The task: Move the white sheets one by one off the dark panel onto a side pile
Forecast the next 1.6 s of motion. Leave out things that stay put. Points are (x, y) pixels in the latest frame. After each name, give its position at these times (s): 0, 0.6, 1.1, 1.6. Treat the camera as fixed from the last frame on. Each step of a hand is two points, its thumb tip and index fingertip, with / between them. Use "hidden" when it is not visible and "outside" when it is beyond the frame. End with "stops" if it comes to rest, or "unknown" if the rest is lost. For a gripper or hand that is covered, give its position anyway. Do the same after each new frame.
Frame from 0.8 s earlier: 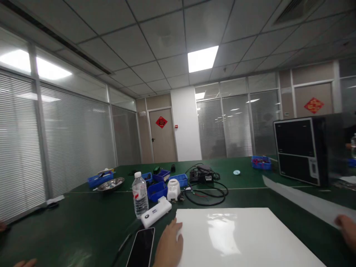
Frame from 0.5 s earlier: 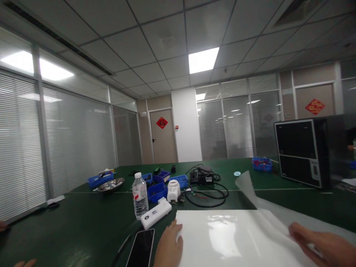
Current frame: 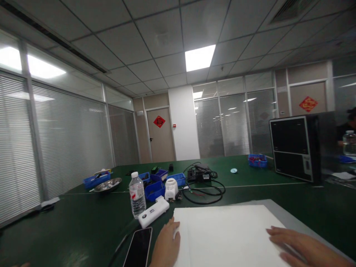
frosted translucent sheet: (245, 237) (229, 238) stops

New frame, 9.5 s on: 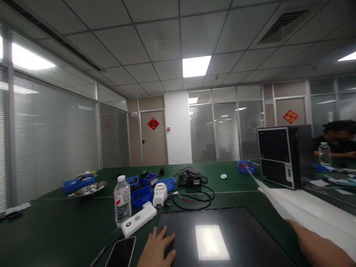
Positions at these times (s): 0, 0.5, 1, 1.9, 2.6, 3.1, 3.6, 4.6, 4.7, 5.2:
frosted translucent sheet: hidden hidden (211, 242) (216, 244) (220, 245) (220, 245) hidden hidden hidden hidden
glossy translucent sheet: hidden (321, 221) (321, 221) (321, 221) (353, 234) (262, 229) (227, 247) (220, 247) stops
opaque white sheet: hidden hidden hidden hidden hidden (336, 232) (336, 232) (299, 225) (296, 225) (238, 241)
left hand: (173, 257)/(174, 236) (160, 226)/(167, 229) (158, 244)/(163, 228) (168, 241)/(167, 231) (164, 241)/(167, 233) (164, 242)/(167, 234) (168, 238)/(165, 227) (161, 244)/(167, 234) (161, 243)/(167, 233) (166, 236)/(165, 229)

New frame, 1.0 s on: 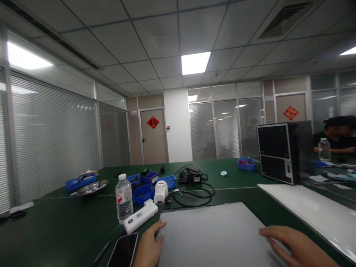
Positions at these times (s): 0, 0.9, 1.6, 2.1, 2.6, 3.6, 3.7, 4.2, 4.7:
frosted translucent sheet: (211, 236) (216, 238) (220, 239) (220, 239) hidden hidden hidden hidden hidden
glossy translucent sheet: (314, 214) (314, 214) (349, 227) (261, 222) (226, 241) (219, 241) (219, 241) (219, 241) hidden
opaque white sheet: hidden hidden hidden (333, 225) (333, 225) (297, 219) (294, 218) (237, 235) (217, 239)
left hand: (159, 239)/(165, 223) (169, 236)/(168, 227) (165, 236)/(168, 228) (165, 237)/(169, 229) (169, 233)/(166, 222) (162, 239)/(168, 229) (162, 238)/(168, 228) (167, 231)/(166, 224) (168, 238)/(166, 226)
right hand: (275, 243)/(265, 234) (276, 237)/(268, 231) (328, 237)/(326, 245) (280, 256)/(274, 252) outside/(268, 262) unknown

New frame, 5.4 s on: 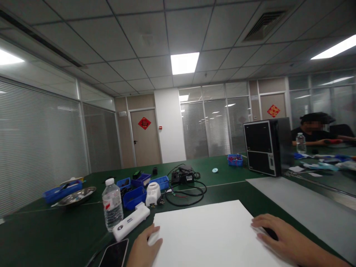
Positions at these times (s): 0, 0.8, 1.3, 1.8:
frosted translucent sheet: (306, 210) (291, 207) (228, 224) hidden
right hand: (259, 233)/(253, 225) (287, 222)/(276, 211) (271, 248)/(255, 239) unknown

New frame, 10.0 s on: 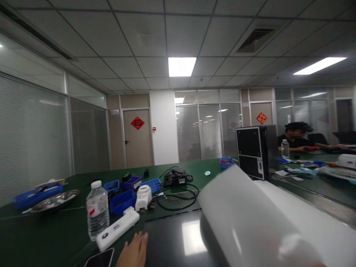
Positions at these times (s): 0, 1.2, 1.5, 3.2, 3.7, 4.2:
glossy translucent sheet: hidden hidden hidden (305, 223) (305, 221) (243, 232)
opaque white sheet: hidden (296, 214) (296, 214) (199, 244) (190, 249) (190, 249)
frosted translucent sheet: (256, 219) (198, 239) (200, 239) hidden hidden hidden
left hand: (146, 243)/(146, 235) (147, 244)/(147, 236) (150, 246)/(147, 235) (138, 257)/(147, 236) (143, 250)/(148, 237) (141, 253)/(146, 237)
right hand: (257, 245)/(245, 240) outside/(242, 255) (254, 227)/(248, 215) unknown

